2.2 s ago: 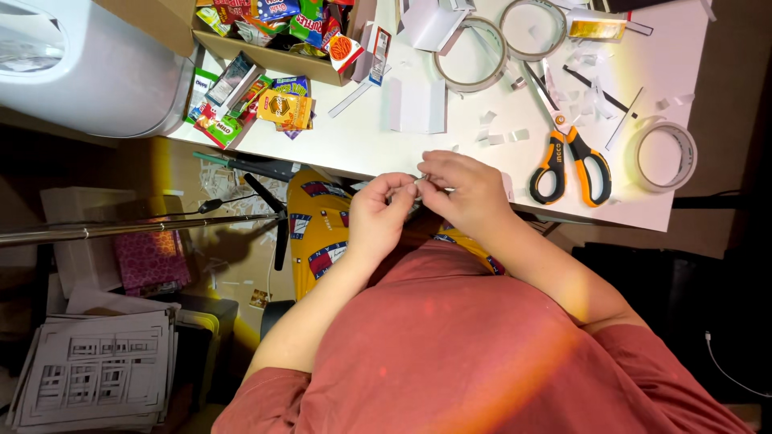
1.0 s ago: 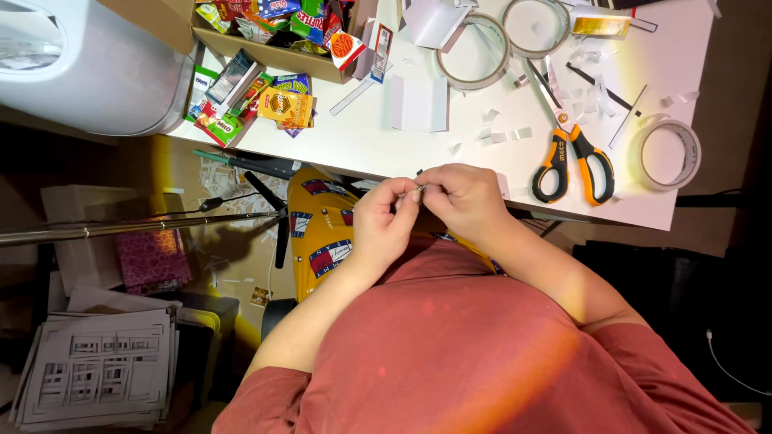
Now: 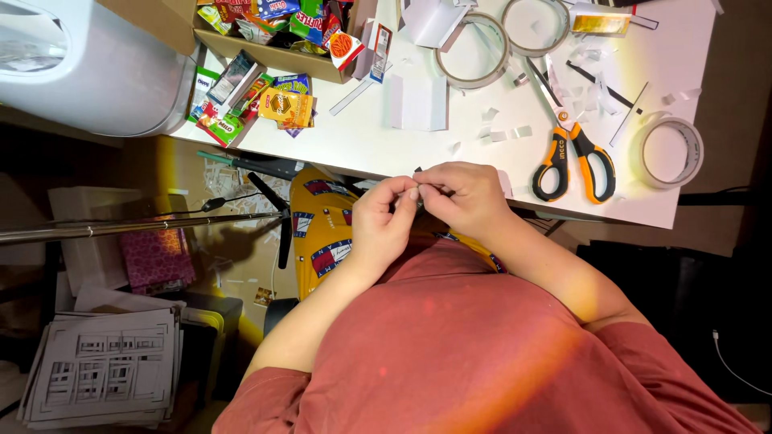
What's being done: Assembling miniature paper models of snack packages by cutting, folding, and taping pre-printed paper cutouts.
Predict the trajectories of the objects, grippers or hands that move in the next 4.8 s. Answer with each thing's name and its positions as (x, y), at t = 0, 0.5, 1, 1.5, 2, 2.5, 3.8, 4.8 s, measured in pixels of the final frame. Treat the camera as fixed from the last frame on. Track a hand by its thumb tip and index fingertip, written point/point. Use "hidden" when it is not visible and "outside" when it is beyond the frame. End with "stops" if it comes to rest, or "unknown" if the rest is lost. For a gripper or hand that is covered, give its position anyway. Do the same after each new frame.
small black strip: (419, 176) (417, 176) (416, 176) (415, 170) (410, 176) (417, 186) (420, 184) (423, 201)
small black strip: (419, 193) (418, 193) (418, 191) (410, 176) (411, 182) (418, 194) (420, 192) (415, 206)
left hand: (413, 190)/(418, 190) (412, 190)/(417, 190) (414, 189)/(418, 189) (403, 181)/(407, 179) (410, 184)/(414, 188) (411, 190)/(418, 198) (417, 193)/(421, 199) (410, 205)/(408, 207)
right hand: (426, 183)/(414, 181) (424, 182)/(412, 180) (423, 183)/(411, 181) (425, 185)/(424, 168) (417, 181)/(410, 176) (422, 191)/(417, 188) (427, 186)/(428, 192) (420, 203)/(408, 201)

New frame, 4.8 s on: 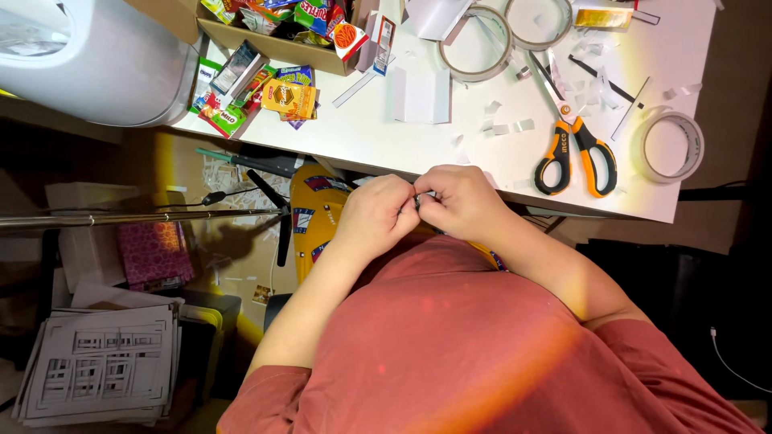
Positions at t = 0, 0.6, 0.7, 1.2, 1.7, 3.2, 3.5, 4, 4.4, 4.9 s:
small black strip: (426, 195) (425, 199) (425, 200) (420, 191) hidden (411, 175) (413, 184) (409, 189) (433, 158) hidden
small black strip: (417, 200) (419, 201) (419, 202) (411, 195) hidden (410, 209) (415, 212) (414, 211) (387, 198) (400, 209)
left hand: (413, 199)/(410, 202) (414, 204)/(412, 205) (412, 204)/(413, 205) (407, 197)/(408, 203) (420, 193)/(420, 200) (362, 165)/(415, 148) (368, 165)/(427, 156) (362, 167)/(424, 158) (310, 168)/(380, 136) (319, 176)/(380, 140)
right hand: (423, 197)/(411, 196) (433, 197)/(413, 201) (440, 196)/(418, 203) (434, 189)/(421, 187) (437, 188)/(419, 192) (434, 178)/(433, 164) (427, 180)/(426, 175) (416, 186)/(416, 177) (446, 155)/(444, 151) (401, 202)/(400, 192)

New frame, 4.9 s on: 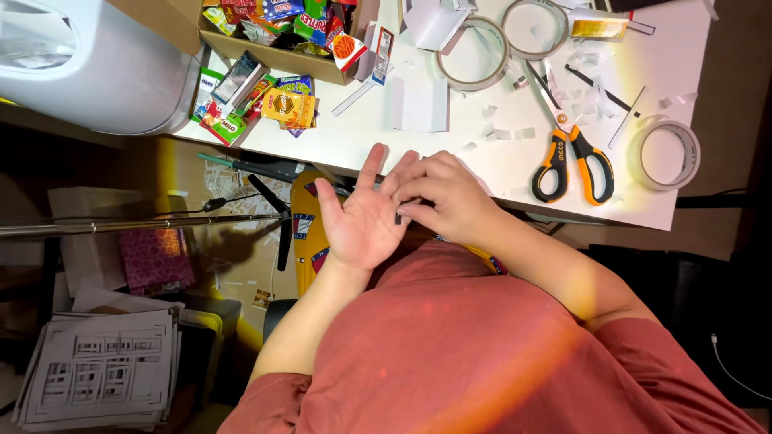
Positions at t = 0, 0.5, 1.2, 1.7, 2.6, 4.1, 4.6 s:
small black strip: hidden hidden (438, 160) (438, 160) (438, 160) (413, 178) (418, 183)
small black strip: (398, 215) (402, 160) stops
roll of white double-sided tape: (473, 53) (473, 53) (480, 60) (506, 84) (501, 163) (479, 128) (488, 143)
left hand: (318, 181)/(379, 146) (357, 191)/(365, 177) (424, 199)/(428, 165) (436, 191)/(443, 165) (444, 207)/(446, 197) (398, 182)/(421, 187) (408, 185)/(415, 186)
right hand: (399, 207)/(398, 197) (411, 145)/(411, 144) (494, 96)/(490, 91) (503, 137)/(505, 120) (460, 193)/(458, 177) (444, 168)/(442, 160) (439, 189)/(449, 171)

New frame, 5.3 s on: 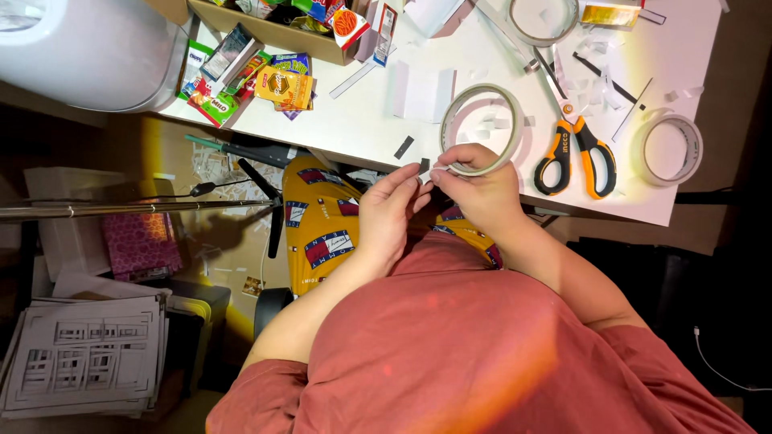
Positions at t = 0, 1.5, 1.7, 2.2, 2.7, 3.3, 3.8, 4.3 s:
roll of white double-sided tape: (481, 130) (464, 121) (463, 121) (461, 125) (457, 131) (482, 131) (473, 131) (468, 138)
right hand: (438, 171)/(444, 156) (434, 167)/(434, 154) (434, 166)/(433, 154) (433, 168)/(433, 157) (431, 168)/(428, 160) (432, 168)/(441, 153) (432, 168)/(432, 157) (432, 167)/(432, 162)

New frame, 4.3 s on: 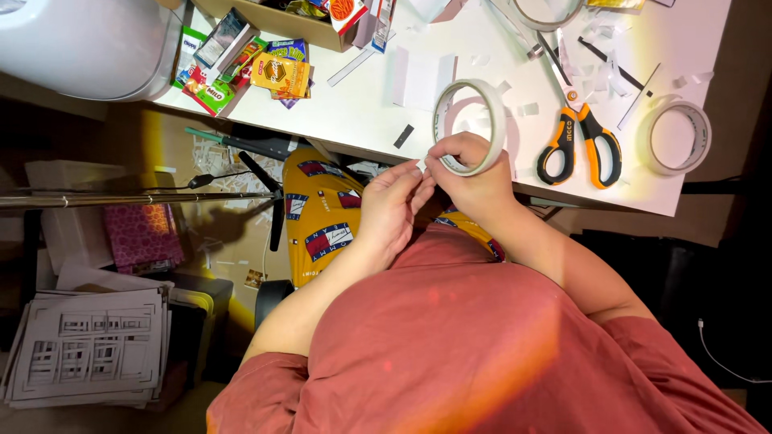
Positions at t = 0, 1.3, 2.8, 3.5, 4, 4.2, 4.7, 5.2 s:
small black strip: (422, 165) (423, 164) (442, 161) (433, 167) (426, 186) (426, 186) (373, 128) hidden
roll of white double-sided tape: (469, 128) (495, 136) (502, 121) (505, 154) (465, 249) (453, 260) (522, 142) (544, 124)
left hand: (419, 171)/(421, 162) (416, 168)/(416, 165) (435, 164)/(442, 160) (434, 165)/(439, 161) (424, 182)/(429, 184) (422, 180)/(428, 185) (357, 129)/(367, 120) (379, 123)/(372, 130)
right hand: (432, 158)/(433, 153) (435, 162)/(445, 153) (442, 160)/(461, 145) (445, 168)/(446, 163) (435, 202)/(441, 207) (442, 214)/(446, 224) (451, 169)/(467, 166) (469, 150)/(487, 143)

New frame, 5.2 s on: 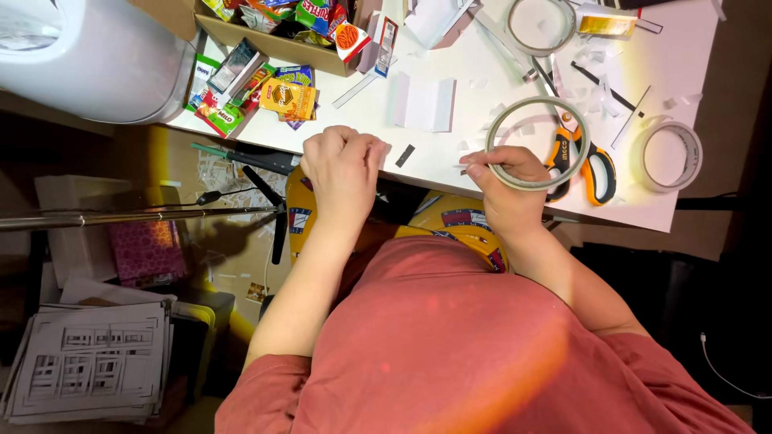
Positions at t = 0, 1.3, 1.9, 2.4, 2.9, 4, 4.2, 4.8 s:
small black strip: (404, 156) (422, 175) (422, 174) (418, 179) (417, 179) (430, 181) (429, 185) (435, 189)
roll of white double-sided tape: (537, 143) (496, 144) (475, 136) (460, 128) (457, 129) (490, 165) (495, 158) (477, 146)
left hand: (380, 143)/(373, 149) (411, 189)/(412, 173) (411, 189)/(415, 175) (410, 188)/(413, 175) (407, 189)/(412, 172) (424, 189)/(422, 174) (422, 192)/(421, 176) (428, 193)/(437, 202)
right hand: (466, 168)/(483, 161) (441, 186)/(453, 163) (432, 182)/(436, 158) (428, 178)/(427, 156) (429, 176)/(426, 156) (441, 175)/(444, 165) (441, 174)/(449, 157) (448, 183)/(447, 168)

